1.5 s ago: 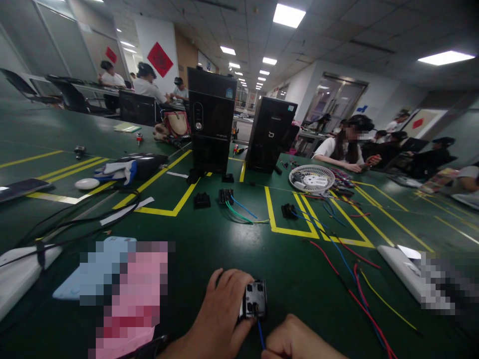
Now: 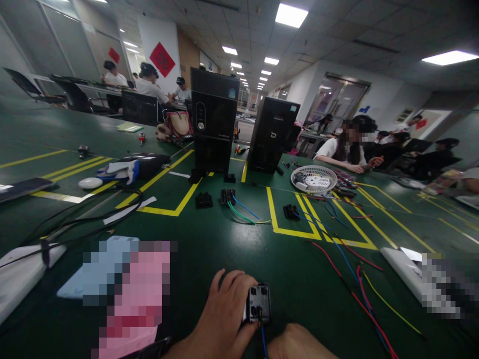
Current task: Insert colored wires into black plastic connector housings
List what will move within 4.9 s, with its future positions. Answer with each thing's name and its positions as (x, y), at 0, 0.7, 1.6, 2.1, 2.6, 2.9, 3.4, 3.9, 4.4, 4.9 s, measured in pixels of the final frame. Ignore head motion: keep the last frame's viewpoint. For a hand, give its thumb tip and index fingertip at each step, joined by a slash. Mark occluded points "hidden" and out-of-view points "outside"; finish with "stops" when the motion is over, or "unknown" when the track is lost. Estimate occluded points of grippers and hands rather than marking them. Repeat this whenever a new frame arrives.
left hand: (247, 325)/(261, 292) (245, 323)/(261, 290) (244, 321)/(259, 290) (243, 321)/(259, 289) (244, 323)/(260, 291) (247, 322)/(261, 291) (247, 323)/(262, 292) (246, 321)/(260, 290) (244, 319)/(259, 289) (245, 316)/(261, 289)

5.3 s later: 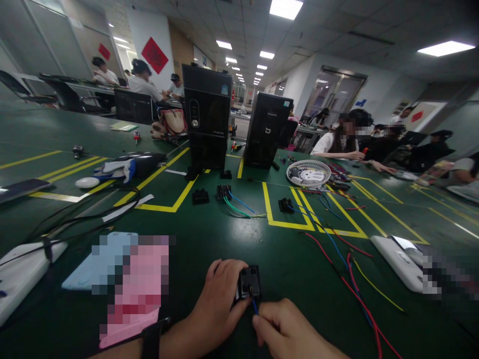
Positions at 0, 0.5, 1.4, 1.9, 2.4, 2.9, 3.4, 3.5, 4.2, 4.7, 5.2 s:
blue wire: (256, 310) (256, 305) (255, 315) (257, 313) (257, 316) (257, 316) (256, 312) (255, 311) (255, 313) (261, 322) (261, 322)
right hand: (256, 318)/(258, 348) (255, 309)/(261, 336) (258, 328)/(275, 342) (261, 325)/(273, 353) (262, 329)/(278, 347) (260, 327)/(276, 346) (257, 324)/(263, 355) (256, 324)/(260, 354) (255, 327)/(270, 342) (265, 282)/(276, 288) (286, 253)/(273, 260)

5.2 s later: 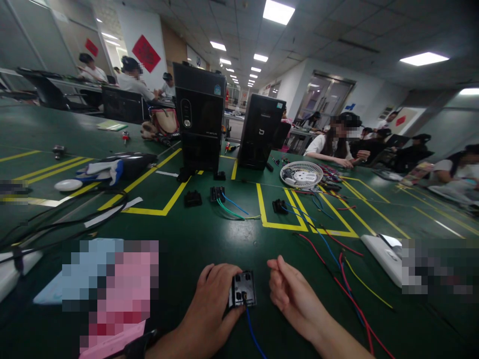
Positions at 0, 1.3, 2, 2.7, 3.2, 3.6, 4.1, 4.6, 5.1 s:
blue wire: (254, 335) (254, 335) (254, 335) (249, 314) (254, 312) (247, 325) (255, 316) (246, 319) (253, 318)
right hand: (279, 256)/(267, 264) (278, 263)/(287, 292) (258, 315)/(259, 312) (244, 329)/(265, 333) (255, 314)/(282, 330) (250, 349)/(271, 352) (263, 323)/(283, 336) (245, 339)/(266, 348) (265, 328)/(281, 338)

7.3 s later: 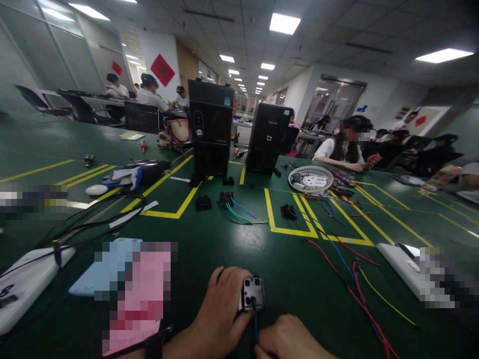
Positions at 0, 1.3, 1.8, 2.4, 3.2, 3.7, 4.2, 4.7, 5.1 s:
right hand: (267, 353)/(278, 358) (260, 351)/(276, 357) (259, 347)/outside (257, 345)/outside (256, 355)/outside (259, 351)/outside outside outside (259, 355)/outside

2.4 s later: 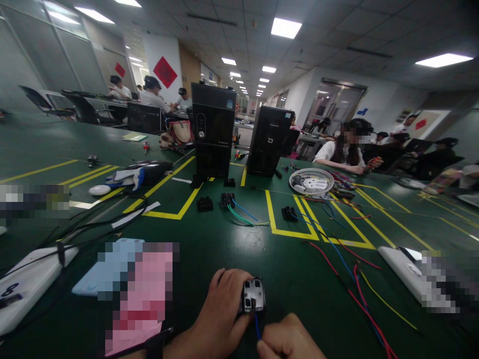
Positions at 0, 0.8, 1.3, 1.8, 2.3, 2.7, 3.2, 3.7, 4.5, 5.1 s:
right hand: (259, 347)/outside (257, 357)/outside (260, 353)/outside outside outside (260, 358)/outside (261, 352)/outside (260, 350)/outside (263, 346)/outside (259, 349)/outside

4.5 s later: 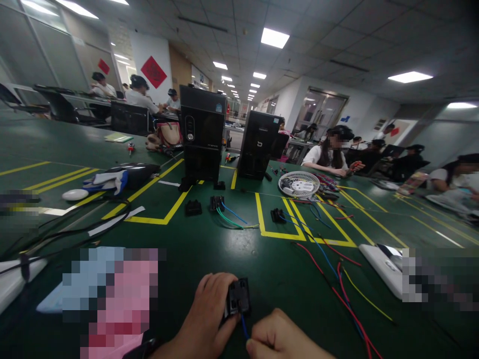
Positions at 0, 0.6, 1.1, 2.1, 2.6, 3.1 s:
right hand: (250, 350)/outside (246, 353)/outside outside outside outside (240, 337)/(269, 355)

